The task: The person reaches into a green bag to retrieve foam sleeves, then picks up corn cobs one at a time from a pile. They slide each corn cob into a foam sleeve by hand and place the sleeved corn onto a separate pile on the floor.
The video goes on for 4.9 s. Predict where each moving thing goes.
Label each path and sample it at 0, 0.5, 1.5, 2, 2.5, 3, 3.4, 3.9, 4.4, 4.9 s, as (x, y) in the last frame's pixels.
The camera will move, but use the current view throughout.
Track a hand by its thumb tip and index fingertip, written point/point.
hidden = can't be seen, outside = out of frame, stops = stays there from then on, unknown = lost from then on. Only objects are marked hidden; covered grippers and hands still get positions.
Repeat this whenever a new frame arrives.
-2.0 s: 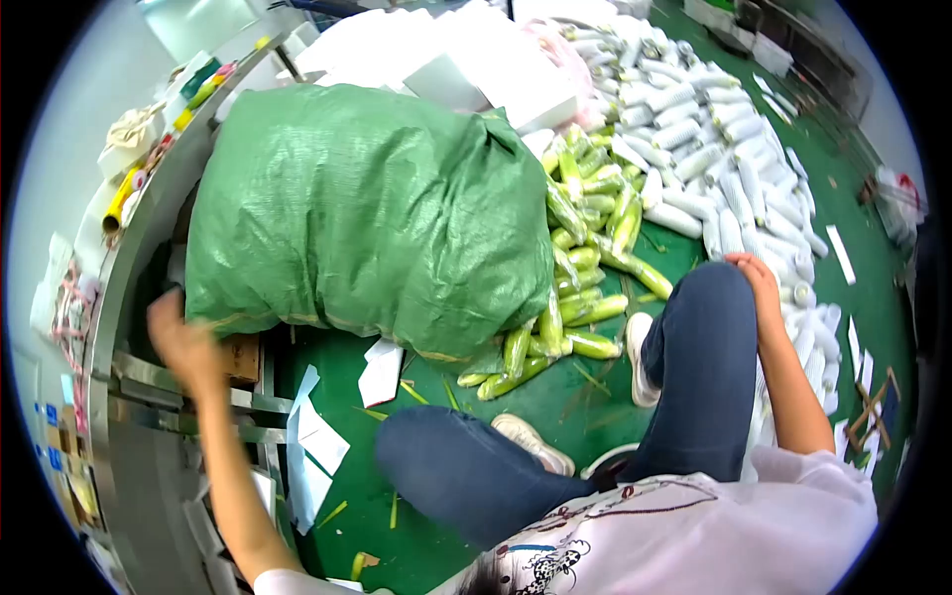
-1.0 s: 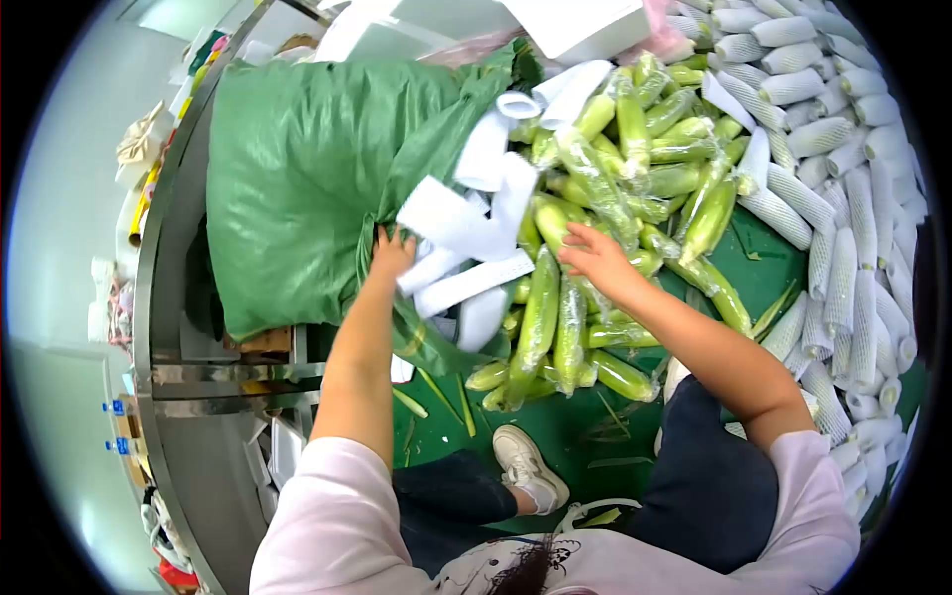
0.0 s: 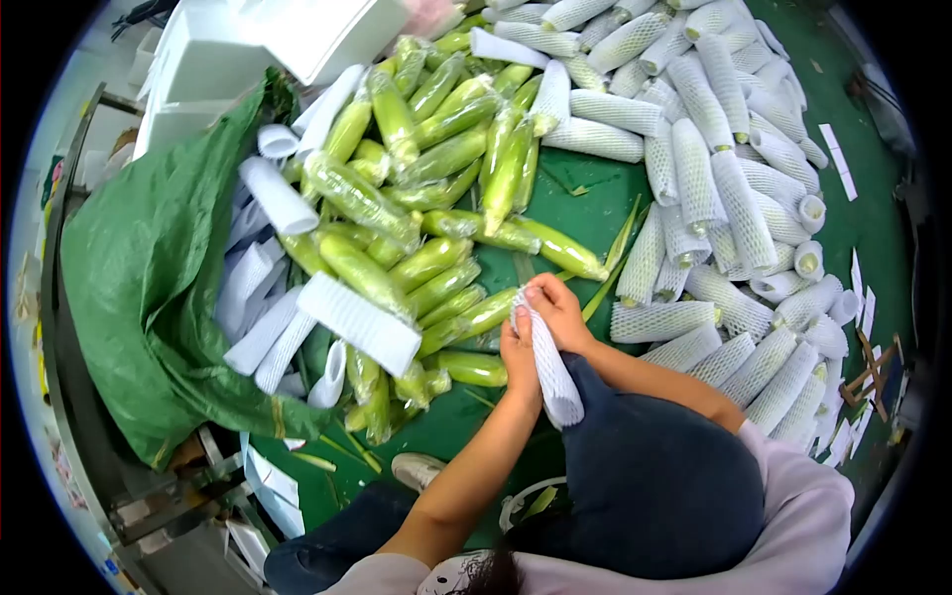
white foam sleeve: (547, 364) (535, 285) (590, 296) (623, 182) hidden hidden hidden hidden hidden hidden
wrapped corn cob: (562, 248) (552, 237) (588, 316) (617, 214) hidden hidden hidden hidden hidden hidden
white foam sleeve: (359, 323) (359, 323) (359, 323) (359, 323) (472, 342) (534, 366) (507, 337) (502, 338) (521, 303) (580, 316)
wrapped corn cob: (479, 317) (479, 317) (479, 317) (479, 317) (479, 317) (479, 317) (479, 317) (493, 311) (539, 310) (570, 339)
left hand: (518, 309)/(531, 306) (532, 301)/(528, 289) (557, 346)/(568, 344) (480, 374)/(504, 339) (475, 331)/(460, 315) (525, 317)/(529, 314) (453, 315)/(457, 318) (484, 359)/(480, 367) (518, 293)/(556, 289) (548, 358)/(565, 352)
right hand: (530, 291)/(527, 291) (572, 278)/(581, 258) (593, 320)/(586, 319) (628, 171)/(612, 177) (477, 312)/(471, 290) (524, 301)/(528, 298) (506, 329)/(502, 320) (520, 311)/(513, 297) (562, 271)/(568, 254) (590, 315)/(585, 311)

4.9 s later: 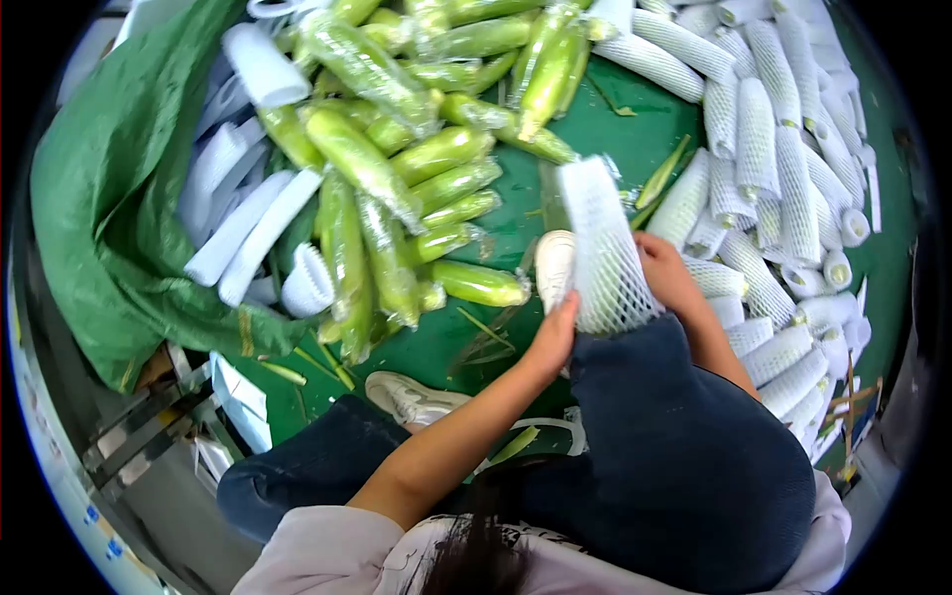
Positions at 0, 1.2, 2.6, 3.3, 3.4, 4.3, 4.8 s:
white foam sleeve: (308, 280) (563, 295) (606, 220) (794, 15) (811, 2) hidden hidden
wrapped corn cob: (547, 82) (547, 82) (604, 261) (793, 50) (814, 16) hidden hidden
white foam sleeve: (265, 64) (265, 64) (265, 64) (273, 69) (274, 65) (543, 234) (563, 224)
wrapped corn cob: (513, 129) (513, 129) (513, 129) (513, 129) (513, 129) (513, 129) (558, 161)
left hand: (569, 292)/(583, 287) (559, 225)/(556, 196) (562, 234)/(601, 232) (245, 34)/(207, 56) (253, 27)/(237, 40) (495, 158)/(518, 166) (530, 196)/(503, 165)
right hand: (624, 253)/(617, 246) (560, 194)/(567, 182) (623, 229)/(620, 218) (808, 50)/(786, 30) (777, 39)/(756, 16) (546, 168)/(538, 161) (577, 235)/(563, 212)

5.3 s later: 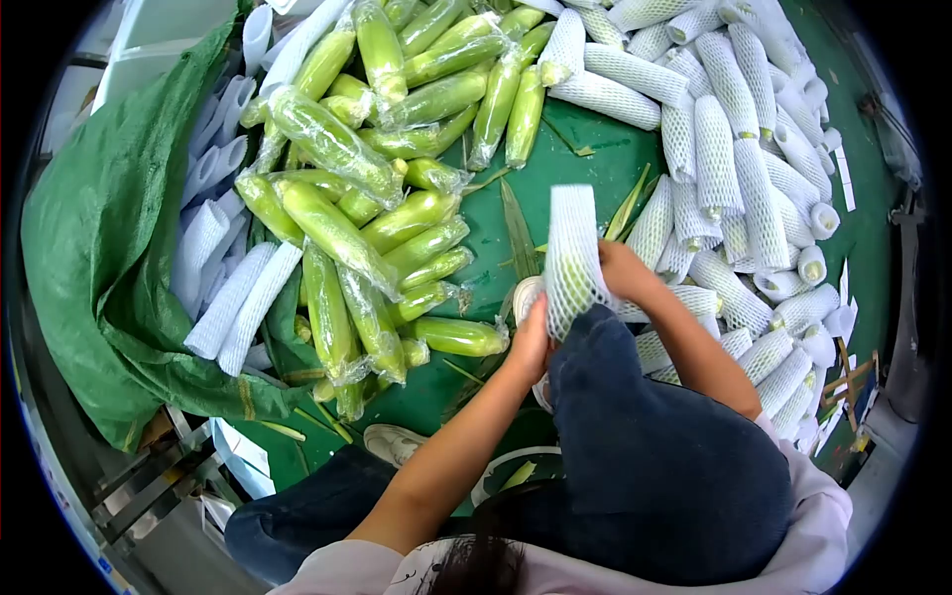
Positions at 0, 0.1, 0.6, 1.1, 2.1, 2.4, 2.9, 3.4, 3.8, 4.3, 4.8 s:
white foam sleeve: (574, 260) (592, 266) (697, 51) hidden hidden hidden hidden hidden hidden hidden hidden
wrapped corn cob: (573, 290) (589, 284) (695, 71) hidden hidden hidden hidden hidden hidden hidden hidden
white foam sleeve: (229, 300) (229, 300) (229, 300) (473, 310) (522, 157) (531, 180) (564, 226) (584, 260) (760, 80) (778, 123) (778, 123)
wrapped corn cob: (524, 116) (524, 116) (524, 116) (524, 116) (530, 94) (526, 134) (587, 287) (587, 263) (756, 89) (775, 130) (775, 130)
white foam sleeve: (259, 306) (259, 306) (259, 306) (426, 360) (511, 358) (511, 358) (511, 358) (511, 358) (526, 346) (532, 297) (505, 217)
left hand: (538, 291)/(567, 293) (557, 315)/(575, 323) (292, 271)/(276, 240) (491, 272)/(470, 240) (480, 157)/(480, 160) (464, 165)/(464, 155) (545, 264)/(597, 269) (588, 310)/(585, 291) (540, 356)/(518, 334) (505, 238)/(512, 210) (446, 186)/(459, 184)
right hand: (579, 265)/(580, 250) (587, 299)/(593, 286) (713, 55)/(690, 44) (479, 260)/(469, 225) (525, 140)/(540, 129) (528, 170)/(515, 167) (580, 191)/(591, 191) (626, 270)/(613, 251) (759, 91)/(745, 84) (519, 220)/(524, 215) (516, 195)/(522, 175)

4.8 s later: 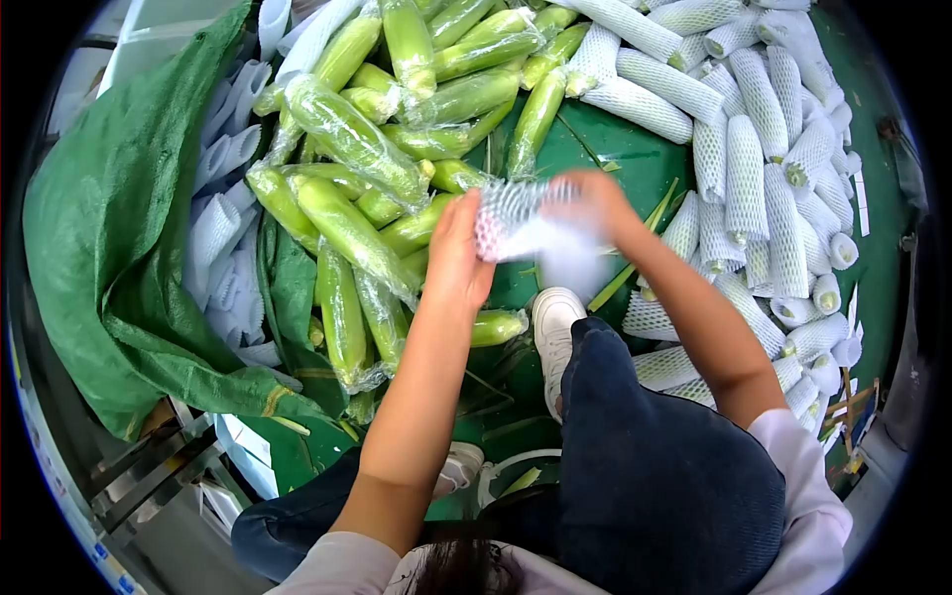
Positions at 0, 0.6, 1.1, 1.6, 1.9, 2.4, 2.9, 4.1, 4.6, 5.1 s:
white foam sleeve: (535, 231) (524, 286) (616, 301) (705, 306) (811, 301) hidden hidden hidden hidden hidden
wrapped corn cob: (534, 122) (562, 224) (621, 336) (697, 356) (805, 314) hidden hidden hidden hidden hidden
white foam sleeve: hidden hidden hidden hidden (196, 269) (235, 244) (528, 364) (365, 215) (420, 340) outside
wrapped corn cob: (357, 138) (357, 138) (357, 138) (357, 138) (357, 138) (357, 138) (357, 138) (337, 124) (441, 324) outside
left hand: (477, 194)/(490, 193) (498, 232)/(488, 203) (585, 323)/(612, 315) (676, 355)/(673, 347) (478, 336)/(481, 321) (258, 257)/(226, 236) (447, 325)/(452, 274) (314, 220)/(329, 210) (336, 307)/(419, 269) outside
right hand: (547, 206)/(553, 184) (566, 277)/(564, 251) (635, 313)/(632, 294) (721, 308)/(686, 299) (811, 303)/(824, 295) (695, 274)/(687, 239) (467, 290)/(459, 283) (401, 160)/(399, 131) (457, 349)/(461, 304) outside

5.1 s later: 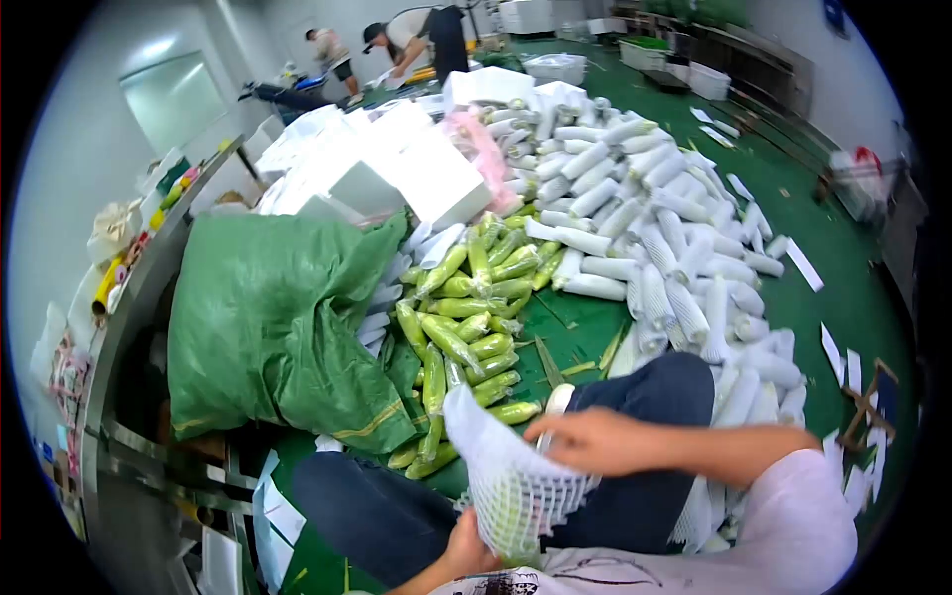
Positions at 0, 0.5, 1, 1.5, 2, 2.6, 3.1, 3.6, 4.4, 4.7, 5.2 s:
green woven bag: (275, 320) (275, 320) (275, 320) (277, 358) (277, 328) (272, 384) (294, 438) (295, 425) (248, 421) stops
white foam sleeve: (509, 476) (597, 467) (739, 337) hidden hidden hidden hidden hidden hidden hidden hidden
wrapped corn cob: (510, 521) (545, 462) (738, 337) hidden hidden hidden hidden hidden hidden hidden hidden
white foam sleeve: hidden hidden hidden hidden hidden hidden hidden (344, 337) (521, 264) (579, 282) (643, 411)
white foam sleeve: hidden hidden hidden hidden hidden hidden hidden (336, 394) (557, 319) (601, 353) (538, 409)
left hand: (476, 493)/(517, 483) (568, 541)/(549, 492) (352, 393)/(355, 376) (288, 327)/(261, 310) (173, 266)/(177, 272) (166, 346)/(160, 343) (285, 430)/(268, 428) (285, 406)/(255, 391) (323, 388)/(313, 368) (390, 335)/(383, 319) (538, 391)/(543, 375)
right hand: (553, 459)/(534, 439) (569, 524)/(609, 444) (727, 341)/(749, 320) (439, 325)/(431, 319) (355, 288)/(382, 300) (306, 280)/(298, 293) (351, 425)/(354, 407) (359, 353)/(354, 336) (547, 268)/(547, 264) (594, 293)/(605, 284) (651, 347)/(645, 354)

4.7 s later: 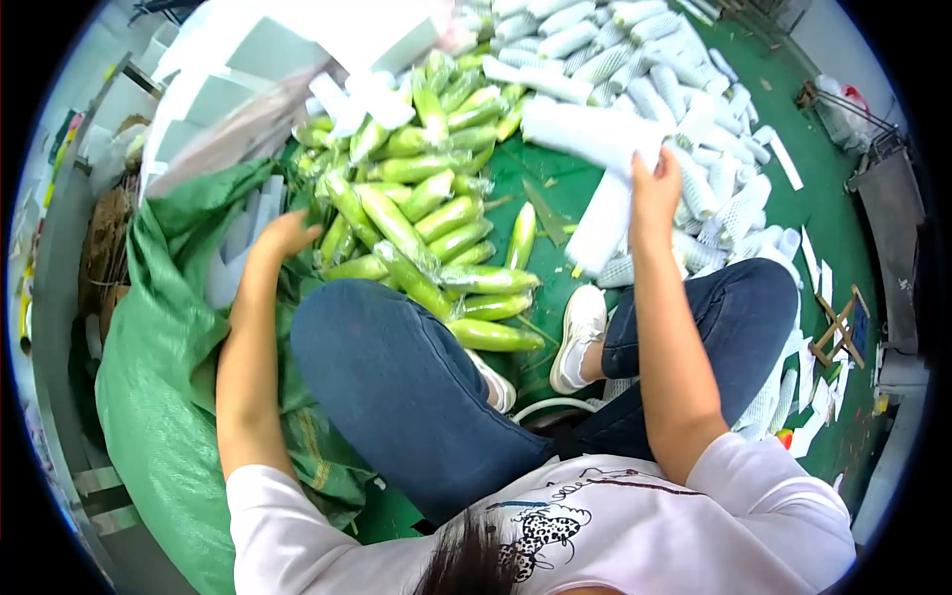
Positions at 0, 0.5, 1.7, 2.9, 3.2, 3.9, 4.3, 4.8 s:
white foam sleeve: (592, 134) (686, 315) (487, 283) (572, 270) (613, 234) (722, 174) hidden hidden
wrapped corn cob: hidden hidden (514, 316) (577, 275) (617, 236) (722, 176) hidden hidden
white foam sleeve: (601, 223) (539, 303) (529, 211) (529, 211) (529, 211) (537, 209) (536, 282) (510, 239)
wrapped corn cob: (522, 238) (522, 238) (522, 238) (522, 238) (522, 238) (522, 238) (522, 238) (513, 216)
left hand: (324, 226)/(311, 205) (576, 302)/(571, 272) (476, 275)/(489, 271) (584, 260)/(606, 250) (668, 274)/(684, 280) (539, 186)/(522, 184) (524, 226)/(534, 226) (486, 240)/(489, 237)
right hand: (627, 152)/(636, 142) (714, 241)/(695, 244) (516, 271)/(509, 274) (628, 276)/(646, 236) (653, 260)/(645, 221) (724, 196)/(734, 182) (534, 228)/(533, 225) (520, 219)/(520, 213)

